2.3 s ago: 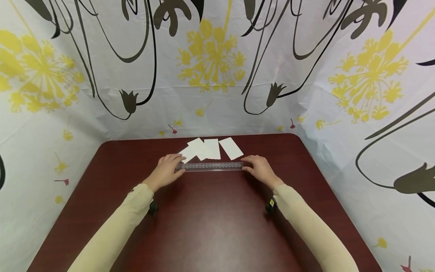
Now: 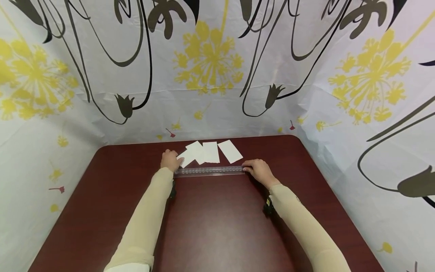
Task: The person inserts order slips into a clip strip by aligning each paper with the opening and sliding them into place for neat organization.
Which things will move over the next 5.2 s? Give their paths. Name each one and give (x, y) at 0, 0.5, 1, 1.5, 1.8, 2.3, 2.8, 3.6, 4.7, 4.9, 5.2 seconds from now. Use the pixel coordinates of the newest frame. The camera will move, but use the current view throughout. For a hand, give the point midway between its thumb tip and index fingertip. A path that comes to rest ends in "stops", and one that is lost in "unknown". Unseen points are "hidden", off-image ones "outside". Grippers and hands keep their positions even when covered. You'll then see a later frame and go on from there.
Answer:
white paper slip: (186, 158) (187, 157) (187, 157) (187, 157) (185, 156) (185, 154) (182, 152) (172, 152) (159, 172) (159, 175) (159, 180)
left hand: (183, 157) (186, 156) (186, 157) (185, 157) (185, 157) (182, 156) (179, 152) (166, 152) (153, 173) (153, 177) (153, 182)

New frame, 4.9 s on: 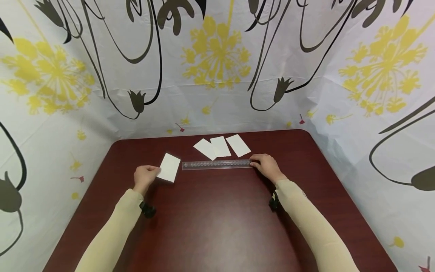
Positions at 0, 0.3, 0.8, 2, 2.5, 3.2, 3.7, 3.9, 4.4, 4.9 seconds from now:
white paper slip: (169, 168) (169, 172) (171, 174) (174, 177) (176, 177) (179, 177) (180, 178) stops
left hand: (163, 170) (163, 175) (165, 178) (167, 179) (169, 181) (172, 182) (174, 183) (175, 183) (174, 177) (191, 181)

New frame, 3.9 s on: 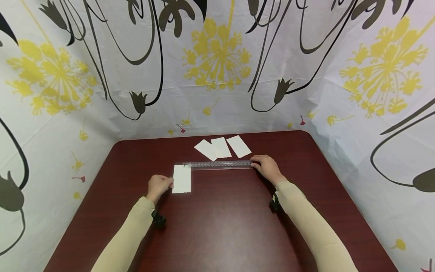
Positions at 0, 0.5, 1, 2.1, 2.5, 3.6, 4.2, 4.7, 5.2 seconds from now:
white paper slip: (181, 178) (182, 180) (183, 179) (183, 179) (185, 179) (190, 179) (192, 179) stops
left hand: (175, 184) (174, 178) (191, 182) (194, 183) unknown

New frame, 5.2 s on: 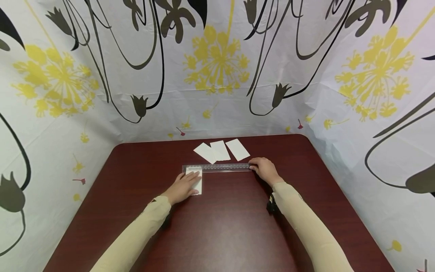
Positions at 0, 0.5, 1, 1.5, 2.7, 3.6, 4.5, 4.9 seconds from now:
white paper slip: (194, 181) (197, 180) (201, 180) (204, 180) (212, 180) (215, 180) (220, 179) (223, 180)

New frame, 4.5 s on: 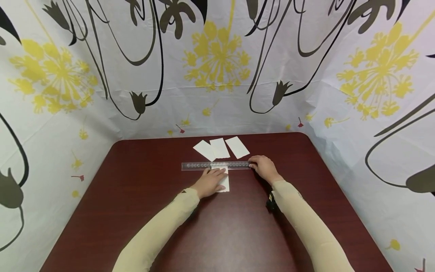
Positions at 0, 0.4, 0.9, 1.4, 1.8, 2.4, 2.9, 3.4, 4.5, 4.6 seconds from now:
white paper slip: (220, 178) (223, 178) (225, 177) (227, 177) (229, 178) (231, 177) (234, 178) (235, 178) hidden hidden
left hand: (230, 181) (233, 180) (235, 180) (237, 180) (239, 180) (241, 181) (244, 181) (245, 180) unknown

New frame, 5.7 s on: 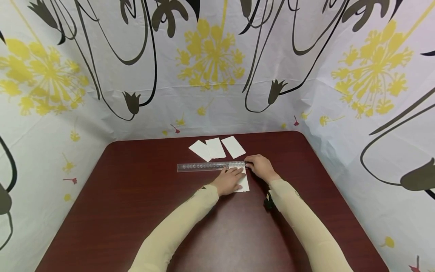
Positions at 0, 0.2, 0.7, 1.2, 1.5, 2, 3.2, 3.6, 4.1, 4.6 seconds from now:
left hand: (248, 181) (248, 180) (241, 173) (231, 169) (222, 162) (211, 158) (204, 155) (204, 154) stops

